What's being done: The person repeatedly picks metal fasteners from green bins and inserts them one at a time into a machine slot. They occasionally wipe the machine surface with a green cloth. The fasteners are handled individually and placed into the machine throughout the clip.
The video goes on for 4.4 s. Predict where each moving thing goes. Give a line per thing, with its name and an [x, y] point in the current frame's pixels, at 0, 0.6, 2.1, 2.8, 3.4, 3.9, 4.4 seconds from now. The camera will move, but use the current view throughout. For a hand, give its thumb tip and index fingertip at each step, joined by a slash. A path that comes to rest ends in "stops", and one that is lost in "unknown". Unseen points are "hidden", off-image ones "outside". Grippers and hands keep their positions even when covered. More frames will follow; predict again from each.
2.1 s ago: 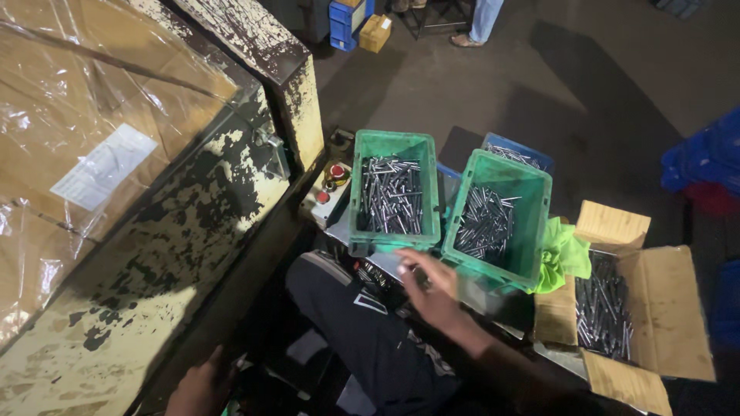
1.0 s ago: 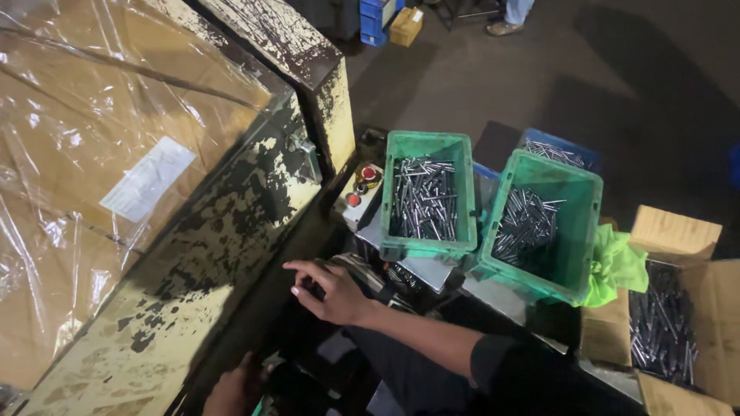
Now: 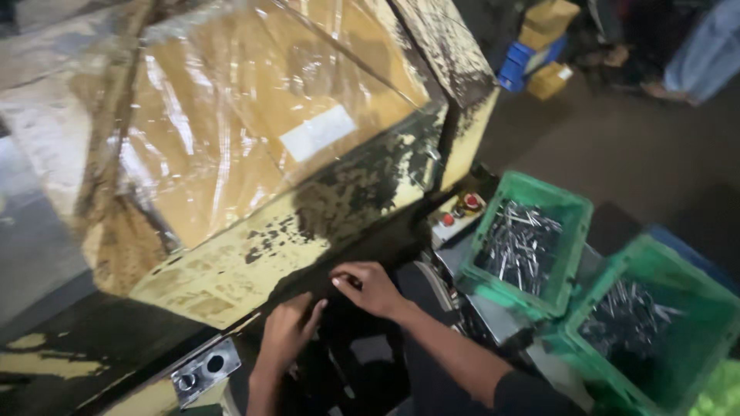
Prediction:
sliding machine door with cardboard cover: [277, 156] [277, 156] [277, 156] [277, 156] [277, 156] [277, 156] [361, 161]
metal pin: hidden hidden hidden hidden [588, 284] [620, 276] [631, 261]
left hand: [323, 307]/[309, 307] [322, 325]/[305, 323] [316, 310]/[310, 302] [471, 173]/[463, 151] [453, 146]/[440, 137] [430, 151]/[412, 133] [443, 160]/[440, 151]
right hand: [337, 283]/[336, 277] [336, 316]/[337, 312] [493, 270]/[492, 260] [599, 301]/[585, 286] [592, 283]/[587, 278] [644, 265]/[631, 262] [632, 265]/[638, 244]

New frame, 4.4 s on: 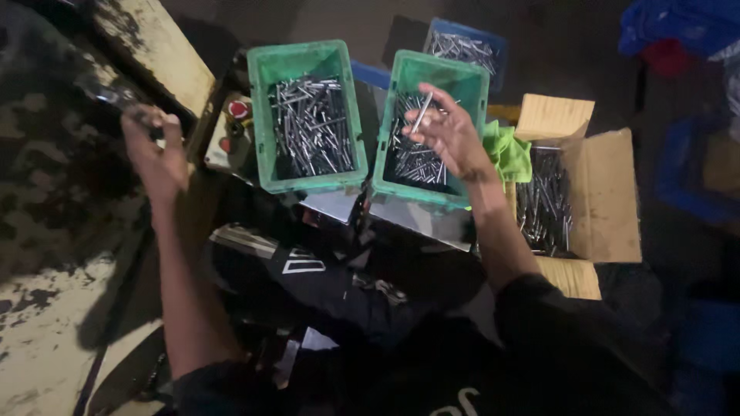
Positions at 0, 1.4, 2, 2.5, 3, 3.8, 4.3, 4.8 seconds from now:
sliding machine door with cardboard cover: [58, 196] outside outside outside outside stops
metal pin: [422, 112] [101, 254] outside outside outside outside outside outside
left hand: [174, 120]/[157, 112] [110, 402]/outside outside outside outside outside outside outside
right hand: [423, 118]/[421, 88] [73, 271]/[78, 287] outside outside outside outside outside outside

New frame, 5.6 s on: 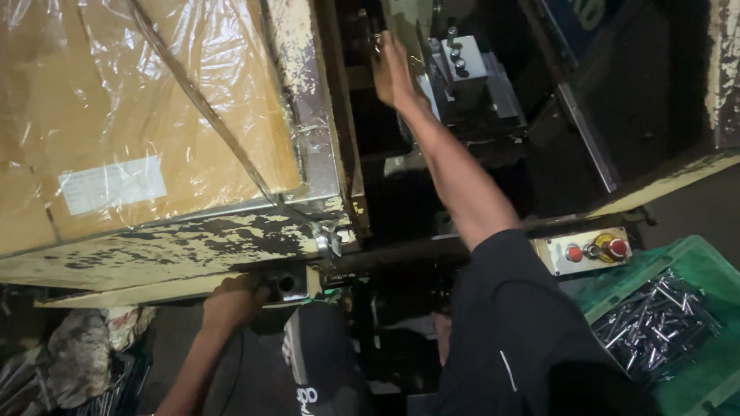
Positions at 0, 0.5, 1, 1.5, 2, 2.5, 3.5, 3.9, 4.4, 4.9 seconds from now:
green cloth: hidden hidden hidden hidden outside outside outside [736, 379] [447, 245] [465, 257]
sliding machine door with cardboard cover: [127, 156] [127, 156] [248, 180] [364, 178] [477, 179] [563, 223] [447, 111] stops
metal pin: hidden hidden [624, 235] [584, 249] [716, 351] hidden hidden hidden hidden hidden
left hand: [267, 288]/[257, 283] [319, 264]/[293, 231] [349, 243]/[286, 210] [469, 268]/[406, 200] [607, 290]/[553, 191] [632, 261]/[617, 184] [598, 363]/[609, 353] outside [454, 252]/[462, 248] [444, 304]/[438, 265]
right hand: [375, 47]/[380, 33] [371, 115]/[379, 79] [610, 239]/[596, 220] [586, 253]/[568, 244] [705, 364]/[689, 352] outside outside outside [456, 317]/[460, 291] [473, 281]/[462, 254]

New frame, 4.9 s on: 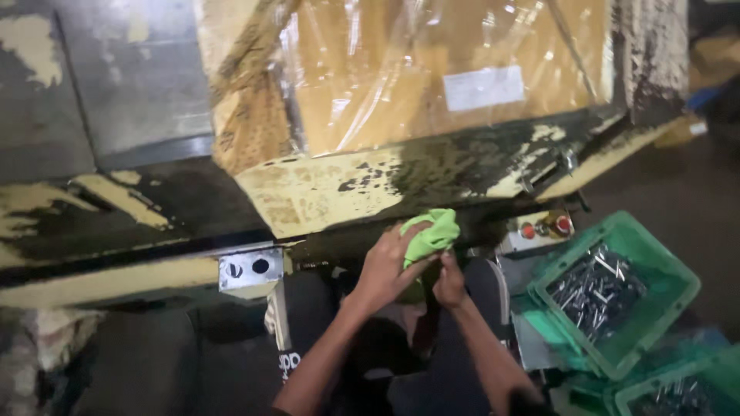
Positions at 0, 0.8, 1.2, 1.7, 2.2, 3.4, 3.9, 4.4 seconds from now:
green cloth: [430, 235] [411, 278] [423, 264] [397, 230] [432, 247] [403, 281] [382, 256] [412, 270]
left hand: [430, 259]/[425, 224] [419, 285]/[417, 263] [434, 273]/[422, 270] [414, 257]/[396, 231] [458, 301]/[448, 247] [431, 313]/[420, 307] [418, 298]/[407, 274] [442, 321]/[417, 254]
right hand: [441, 251]/[429, 230] [430, 272]/[409, 231] [425, 251]/[423, 230] [451, 247]/[443, 227] [445, 251]/[418, 248] [444, 293]/[398, 267] [449, 261]/[432, 235] [425, 265]/[410, 256]

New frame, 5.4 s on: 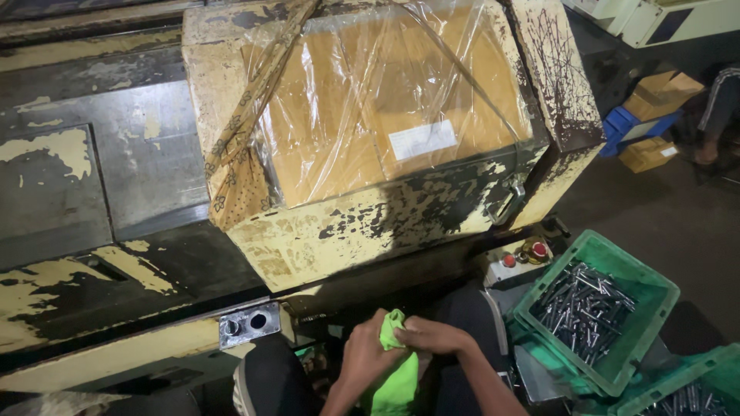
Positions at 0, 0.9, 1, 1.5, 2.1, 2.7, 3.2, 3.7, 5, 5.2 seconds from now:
green cloth: [395, 361] [383, 322] [399, 326] [633, 387] outside outside outside outside outside outside
left hand: [403, 345]/[389, 327] [388, 308]/[381, 295] [406, 316]/[395, 292] [432, 316]/[432, 309] [427, 304]/[426, 299] [426, 305]/[423, 302] [421, 301]/[418, 300] [420, 301]/[416, 298] [395, 297]/[393, 296] [414, 299]/[410, 298]
right hand: [394, 332]/[401, 347] [407, 345]/[407, 290] [412, 348]/[412, 291] [659, 377]/[645, 357] outside outside outside outside [713, 360]/[723, 352] outside/[680, 411]

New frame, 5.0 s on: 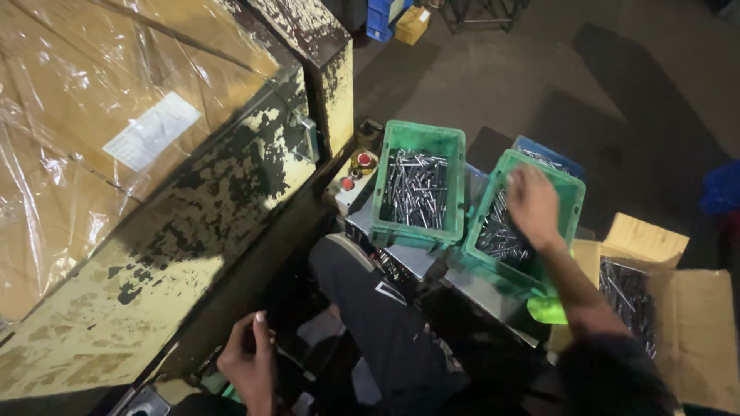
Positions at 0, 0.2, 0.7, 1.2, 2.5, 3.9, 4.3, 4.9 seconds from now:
sliding machine door with cardboard cover: [127, 150] [127, 150] [127, 150] [127, 150] [86, 184] outside stops
metal pin: hidden hidden hidden [515, 207] [428, 222] hidden hidden hidden
left hand: [260, 315]/[262, 314] [281, 303]/[279, 302] [303, 285]/[301, 285] [343, 174]/[311, 146] [309, 172]/[295, 160] outside outside outside
right hand: [509, 184]/[511, 175] [515, 242]/[518, 227] [504, 244]/[506, 244] [520, 218]/[510, 218] [430, 227]/[421, 223] [39, 176]/[49, 184] unknown

